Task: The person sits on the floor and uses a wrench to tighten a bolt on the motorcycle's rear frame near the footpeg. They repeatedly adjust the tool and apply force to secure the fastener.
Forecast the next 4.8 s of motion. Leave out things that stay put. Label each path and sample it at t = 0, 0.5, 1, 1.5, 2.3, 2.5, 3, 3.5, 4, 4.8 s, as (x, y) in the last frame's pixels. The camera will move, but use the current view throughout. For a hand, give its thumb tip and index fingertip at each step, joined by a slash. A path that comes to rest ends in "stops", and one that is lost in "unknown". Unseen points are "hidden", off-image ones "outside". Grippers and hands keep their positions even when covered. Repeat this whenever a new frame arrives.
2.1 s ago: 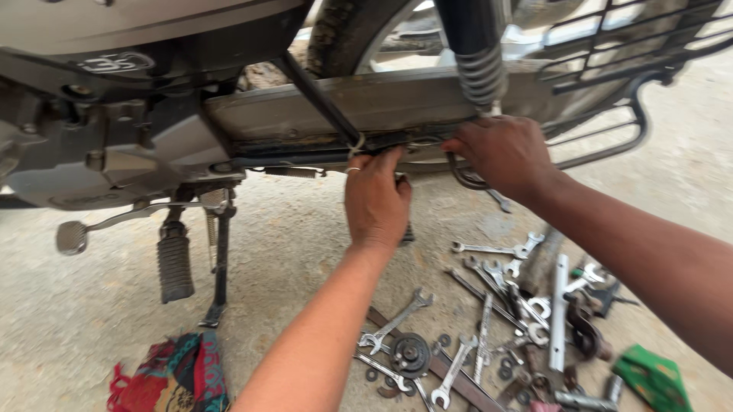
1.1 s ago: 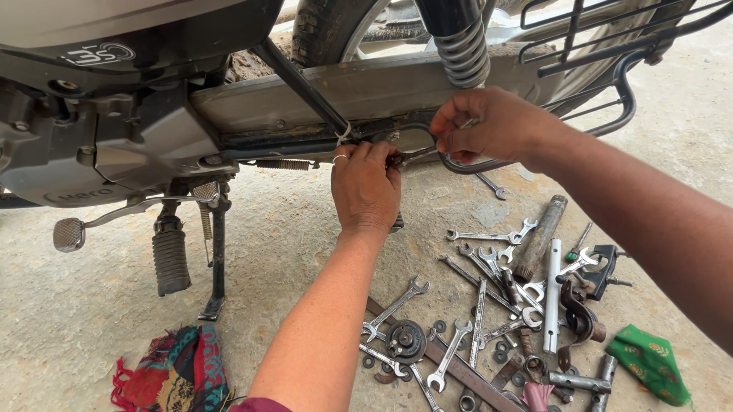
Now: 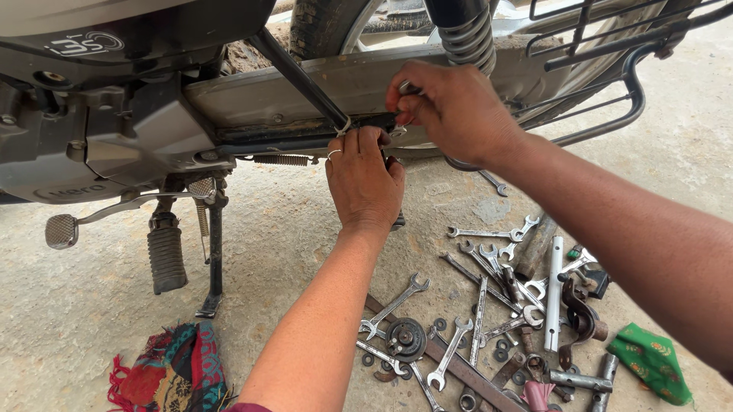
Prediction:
small silver open-ended wrench: (404, 110) (411, 112) (416, 113) (411, 110) (409, 110) (409, 109) (408, 117) (444, 107) (387, 119) (388, 106)
left hand: (393, 165)/(380, 139) (393, 167)/(377, 131) (395, 165)/(381, 131) (393, 164)/(380, 137) (393, 165)/(380, 135) (394, 166)/(379, 134) (391, 166)/(378, 129) (390, 166)/(377, 132) (394, 164)/(346, 147) (397, 173)/(342, 155)
right hand: (404, 101)/(398, 100) (420, 108)/(410, 104) (424, 111)/(416, 107) (419, 103)/(412, 100) (413, 92)/(406, 87) (416, 101)/(408, 98) (412, 121)/(406, 115) (457, 102)/(455, 91) (388, 108)/(389, 98) (403, 99)/(399, 94)

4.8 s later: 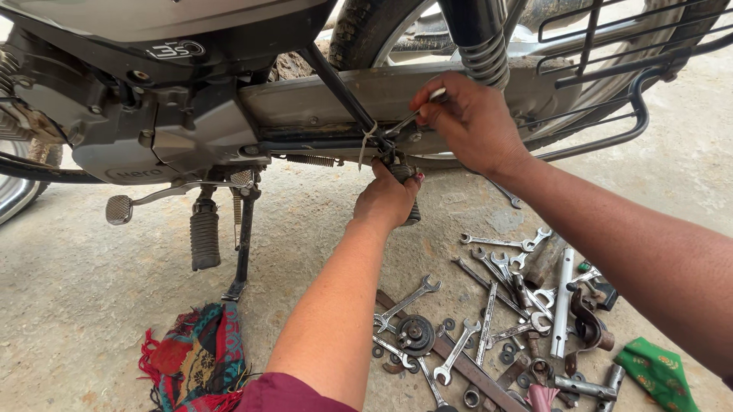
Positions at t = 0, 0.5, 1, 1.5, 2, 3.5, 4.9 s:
small silver open-ended wrench: (413, 114) (412, 145) (426, 145) (411, 147) (413, 142) (418, 148) (421, 143)
left hand: (417, 178)/(368, 159) (417, 182)/(372, 159) (422, 174)/(389, 172) (427, 176)/(416, 192) (428, 176)/(414, 195) (429, 178)/(408, 196) (375, 162)/(384, 175)
right hand: (427, 109)/(424, 104) (431, 146)/(425, 143) (440, 150)/(438, 138) (431, 141)/(430, 135) (425, 137)/(420, 131) (448, 138)/(444, 140) (426, 176)/(423, 172)

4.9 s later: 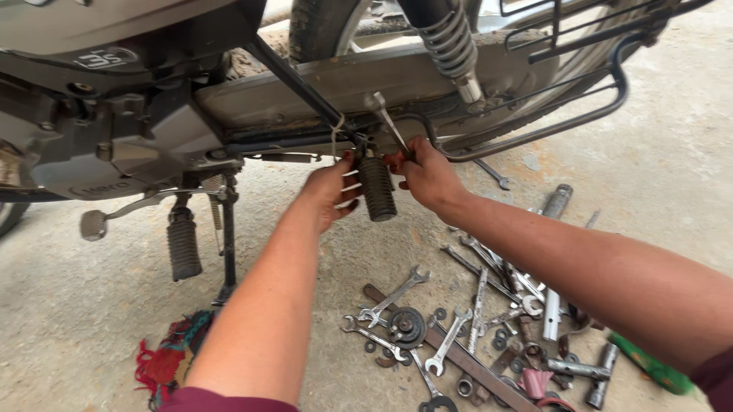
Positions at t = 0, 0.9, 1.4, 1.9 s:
small silver open-ended wrench: (394, 130) (405, 125) (419, 185) (405, 181)
left hand: (350, 155)/(362, 167) (355, 148)/(383, 163) (364, 151)/(374, 164) (362, 151)/(375, 166)
right hand: (402, 164)/(399, 161) (404, 163)/(401, 157) (420, 201)/(416, 207) (409, 186)/(412, 182)

